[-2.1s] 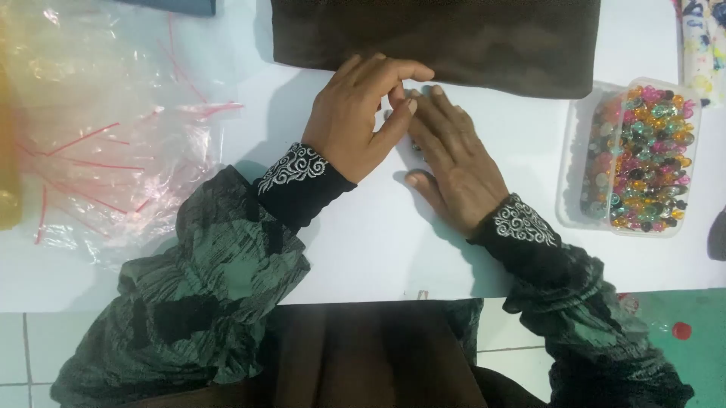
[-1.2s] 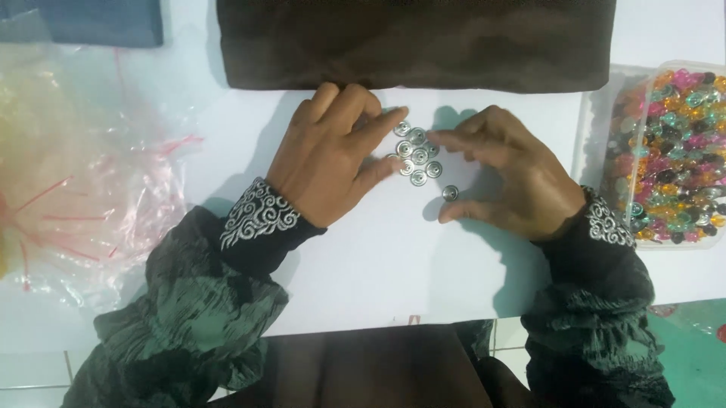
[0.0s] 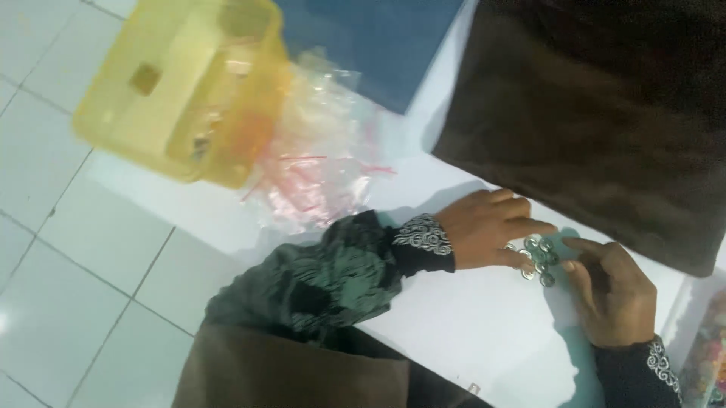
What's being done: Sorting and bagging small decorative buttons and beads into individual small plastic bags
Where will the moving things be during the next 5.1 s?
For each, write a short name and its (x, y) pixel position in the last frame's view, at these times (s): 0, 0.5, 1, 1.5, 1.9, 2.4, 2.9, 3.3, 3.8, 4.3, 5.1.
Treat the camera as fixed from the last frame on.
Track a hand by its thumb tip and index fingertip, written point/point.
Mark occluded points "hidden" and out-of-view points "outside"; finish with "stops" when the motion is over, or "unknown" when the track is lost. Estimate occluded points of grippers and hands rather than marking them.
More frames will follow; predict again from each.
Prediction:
small clear zip bag: hidden hidden hidden (306, 162) (354, 164) (530, 248) (564, 236) (561, 242) (556, 241) (525, 247) (519, 233)
left hand: (530, 269)/(553, 228) (445, 275)/(448, 217) (325, 239)/(313, 200) (323, 235)/(313, 202) (304, 249)/(282, 201) (526, 241)/(527, 231) (564, 229)/(553, 242) (553, 237)/(544, 232) (550, 238)/(556, 226) (536, 263)/(542, 232) (531, 234)/(541, 232)
right hand: (568, 262)/(570, 243) (563, 264)/(569, 246) (315, 186)/(296, 156) (304, 155)/(301, 144) (360, 173)/(360, 166) (538, 266)/(528, 239) (575, 253)/(561, 251) (573, 248)/(590, 241) (561, 243)/(560, 250) (516, 260)/(523, 247) (542, 272)/(540, 254)

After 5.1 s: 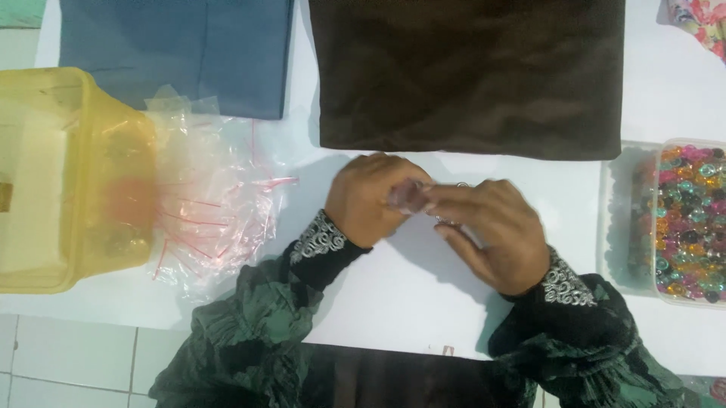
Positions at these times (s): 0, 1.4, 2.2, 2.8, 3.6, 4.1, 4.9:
small clear zip bag: (407, 197) (417, 197) (402, 185) (402, 186) (423, 208) (403, 188) (411, 194)
left hand: (425, 192)/(428, 188) (429, 226)/(435, 182) (417, 189)/(410, 181) (414, 192)/(413, 181) (442, 219)/(433, 203) (436, 194)/(426, 184) (434, 201)/(428, 192)
right hand: (440, 227)/(428, 212) (422, 224)/(408, 208) (446, 218)/(429, 181) (444, 198)/(445, 196) (426, 219)/(422, 218) (464, 202)/(456, 181) (460, 193)/(454, 195)

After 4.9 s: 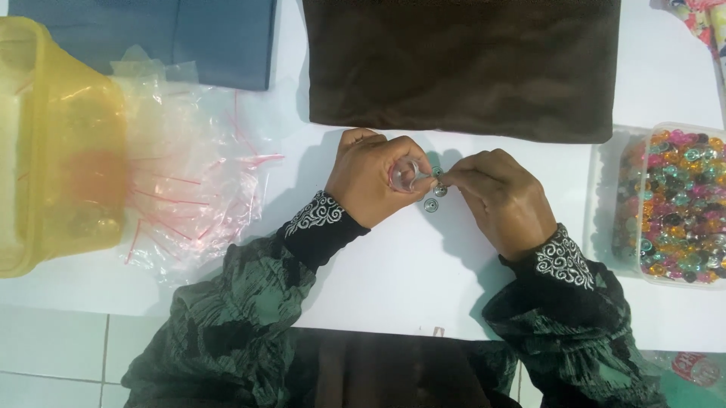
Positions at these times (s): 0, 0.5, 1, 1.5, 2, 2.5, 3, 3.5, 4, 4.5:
left hand: (429, 183)/(423, 172) (426, 188)/(423, 174) (425, 188)/(423, 177) (423, 186)/(421, 176) (415, 171)/(413, 162) (416, 174)/(416, 165) (416, 178)/(416, 169) (418, 182)/(415, 171) (417, 176)/(415, 167) (418, 184)/(421, 174)
right hand: (455, 175)/(448, 176) (450, 174)/(452, 172) (460, 165)/(457, 167) (460, 169)/(459, 165) (444, 181)/(445, 176) (442, 187)/(438, 185) (439, 183)/(441, 181) (440, 179)/(439, 176) (439, 201)/(447, 183) (442, 189)/(441, 189)

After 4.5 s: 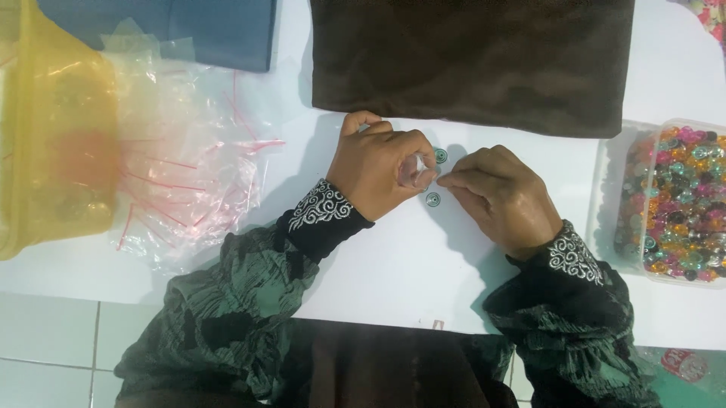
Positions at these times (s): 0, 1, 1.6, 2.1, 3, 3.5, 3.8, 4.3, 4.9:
small clear zip bag: (412, 169) (413, 169) (400, 153) (396, 144) (394, 145) (399, 150) (399, 153) (406, 158) (404, 160)
left hand: (424, 175)/(427, 165) (424, 173)/(426, 166) (428, 163)/(417, 149) (414, 158)/(415, 144) (410, 156)/(409, 145) (414, 160)/(413, 151) (415, 164)/(416, 154) (416, 166)/(418, 156) (414, 174)/(414, 158)
right hand: (449, 181)/(447, 180) (463, 171)/(457, 171) (411, 149)/(405, 141) (434, 157)/(426, 158) (419, 189)/(416, 189) (425, 193)/(419, 197) (428, 198)/(420, 202) (437, 189)/(422, 187) (446, 182)/(433, 179)

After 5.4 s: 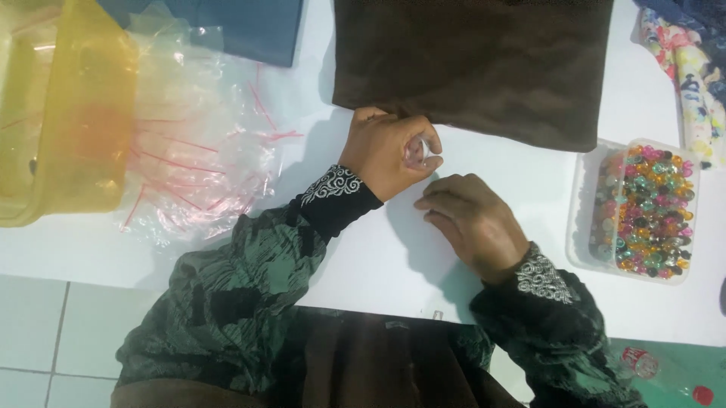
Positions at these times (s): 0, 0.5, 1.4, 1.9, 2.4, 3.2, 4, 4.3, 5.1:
small clear zip bag: (417, 152) (422, 155) (427, 164) (422, 161) (427, 164) (424, 165) (449, 139) (457, 148) (466, 138)
left hand: (432, 164)/(431, 151) (433, 175)/(431, 156) (433, 175)/(428, 166) (432, 169)/(433, 160) (433, 174)/(436, 165) (437, 177)/(437, 166) (457, 171)/(454, 127) (466, 173)/(463, 137) (459, 165)/(458, 137)
right hand: (427, 208)/(423, 202) (454, 159)/(450, 160) (457, 157)/(449, 153) (480, 194)/(472, 189) (482, 176)/(472, 177) (483, 192)/(473, 193) (484, 137)/(485, 135) (480, 143)/(481, 138) (464, 155)/(472, 137)

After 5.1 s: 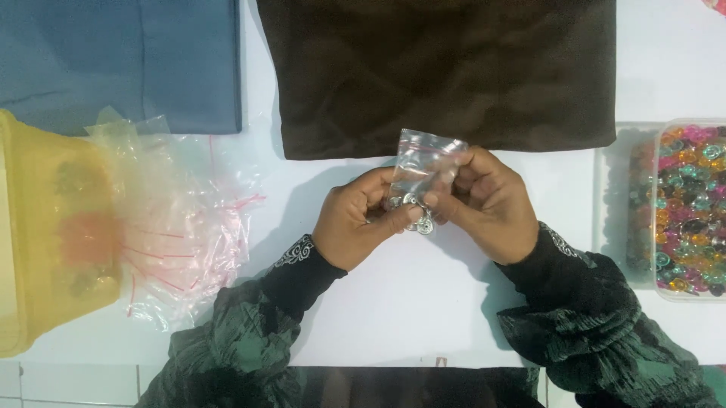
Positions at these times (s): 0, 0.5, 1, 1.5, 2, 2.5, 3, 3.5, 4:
small clear zip bag: (423, 179) (414, 198) (417, 209) (409, 202) (422, 179) (416, 183) (407, 197) (133, 298) (55, 189)
left hand: (418, 214)/(416, 178) (405, 192)/(397, 184) (412, 199)/(409, 197) (387, 176)/(406, 178) (423, 217)/(416, 180) (400, 191)/(402, 182) (391, 212)/(401, 198) (70, 342)/(114, 300) (20, 179)/outside
right hand: (424, 198)/(432, 174) (426, 201)/(426, 197) (436, 199)/(426, 198) (431, 197)/(425, 197) (429, 198)/(433, 181) (427, 191)/(432, 180) (434, 195)/(440, 188) (155, 282)/(182, 260) outside

